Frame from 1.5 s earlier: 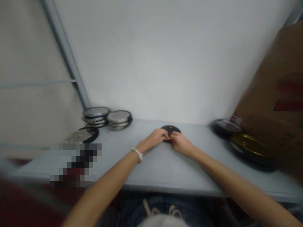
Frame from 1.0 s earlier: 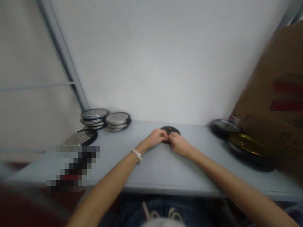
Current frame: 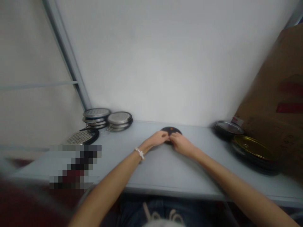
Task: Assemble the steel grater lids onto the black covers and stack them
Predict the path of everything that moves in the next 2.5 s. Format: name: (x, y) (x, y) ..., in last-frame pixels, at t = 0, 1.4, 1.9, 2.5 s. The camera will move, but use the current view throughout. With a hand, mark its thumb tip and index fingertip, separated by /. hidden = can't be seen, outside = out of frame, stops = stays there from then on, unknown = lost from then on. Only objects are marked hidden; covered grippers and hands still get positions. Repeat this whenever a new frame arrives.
assembled steel grater lid with black cover: (171, 134) (171, 134) (160, 122) (121, 117)
left hand: (169, 138)/(165, 141) (172, 141)/(173, 135) (157, 122)/(154, 120) (121, 117)/(119, 121)
right hand: (174, 142)/(169, 143) (174, 133)/(174, 135) (175, 129)/(175, 124) (174, 133)/(173, 133)

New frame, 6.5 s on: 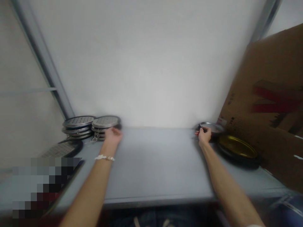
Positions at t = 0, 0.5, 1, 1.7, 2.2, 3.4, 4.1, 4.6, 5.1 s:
shallow round steel tray: (211, 128) (210, 125) (186, 122) (151, 136) (151, 137) (152, 168) stops
thin toothed steel disc: hidden hidden hidden hidden hidden hidden (148, 138) (147, 137) (145, 133)
round black cover: hidden hidden (186, 129) (153, 146) (153, 145) (157, 140) stops
left hand: (115, 128)/(112, 129) (115, 128)/(112, 129) (117, 127)/(114, 129) (145, 134)/(143, 135) (145, 135)/(143, 136) unknown
right hand: (200, 128)/(203, 127) (199, 127)/(203, 126) (178, 127)/(181, 128) (155, 148)/(156, 144) (159, 143)/(160, 140) (160, 156)/(159, 154) (163, 149)/(163, 152) (162, 160)/(161, 157) (163, 160)/(161, 158)

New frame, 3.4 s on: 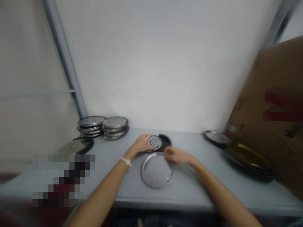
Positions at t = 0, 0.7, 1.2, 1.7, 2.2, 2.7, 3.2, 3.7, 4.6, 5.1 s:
thin toothed steel disc: hidden (154, 140) (153, 139) (151, 135) (151, 134) (151, 135) (152, 134) (152, 135) (161, 171) (161, 170)
right hand: (165, 159)/(164, 157) (168, 152)/(169, 155) (167, 163)/(166, 160) (168, 163)/(166, 161) (168, 163)/(168, 160) (176, 158)/(175, 155) (171, 176)/(169, 174) (171, 169)/(171, 173) (182, 144)/(181, 146) (180, 145)/(180, 147)

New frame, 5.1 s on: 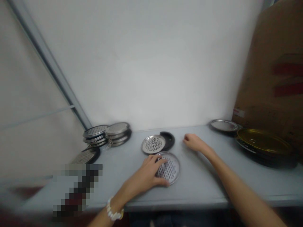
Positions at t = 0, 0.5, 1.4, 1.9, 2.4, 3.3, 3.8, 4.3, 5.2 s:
shallow round steel tray: (167, 168) (167, 168) (167, 168) (167, 168) (167, 168) (167, 168) (167, 168) (166, 172) (151, 161)
perforated steel grater lid: (153, 144) (153, 144) (153, 144) (153, 144) (154, 144) (164, 160) (168, 166) (167, 168) (152, 157)
left hand: (169, 186)/(169, 161) (169, 181)/(170, 162) (165, 188)/(163, 169) (165, 189)/(164, 164) (153, 160)/(157, 153) (151, 151)/(151, 154) (153, 157)/(159, 157) (157, 159)/(157, 158) (146, 149)/(145, 149)
right hand: (185, 140)/(185, 142) (184, 141)/(184, 143) (164, 160)/(159, 162) (166, 157)/(159, 160) (176, 142)/(169, 141) (167, 184)/(173, 143) (171, 186)/(174, 156) (170, 188)/(173, 160) (161, 159)/(162, 150)

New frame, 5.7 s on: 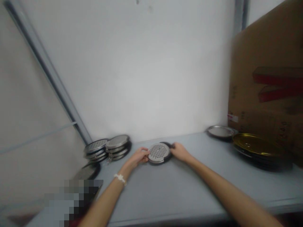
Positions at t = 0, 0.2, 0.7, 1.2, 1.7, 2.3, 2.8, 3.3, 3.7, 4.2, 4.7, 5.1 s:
perforated steel grater lid: (159, 153) (161, 151) (162, 154) (165, 154) (165, 154) (168, 148) hidden hidden hidden hidden hidden hidden
round black cover: (166, 150) (168, 149) (167, 149) (171, 152) (171, 153) (169, 149) (159, 148) (161, 155) stops
small metal key ring: hidden hidden hidden hidden hidden hidden hidden hidden hidden hidden (180, 165) (176, 160)
left hand: (152, 152)/(149, 151) (156, 151)/(152, 150) (157, 151)/(153, 153) (159, 149)/(158, 147) (157, 145)/(156, 146) (165, 154)/(162, 144) (155, 145)/(153, 145) (154, 151)/(153, 149) (177, 172)/(180, 173) unknown

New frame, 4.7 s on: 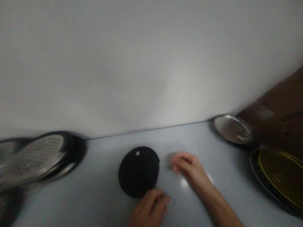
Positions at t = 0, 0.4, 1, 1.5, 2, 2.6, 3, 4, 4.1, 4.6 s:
small metal clasp: (170, 166) (168, 168) (155, 191) (149, 193) (144, 203) (145, 196) (148, 195) hidden hidden hidden
small metal key ring: (171, 202) (165, 198) (155, 193) (148, 197) (142, 207) (143, 199) (146, 198) hidden hidden hidden
left hand: (161, 207)/(169, 200) (167, 207)/(169, 211) (154, 199)/(156, 202) (150, 203)/(150, 193) (146, 219)/(149, 206) (145, 206)/(140, 190) (148, 206)/(144, 193) (149, 200)/(153, 200) (148, 198)/(152, 199) (151, 196)/(155, 196)
right hand: (174, 160)/(172, 163) (171, 165)/(171, 160) (155, 195)/(155, 182) (151, 199)/(149, 192) (145, 212)/(146, 203) (142, 211)/(145, 194) (144, 204)/(148, 195) (147, 199)/(149, 194) (149, 196)/(150, 188) (154, 190)/(152, 192)

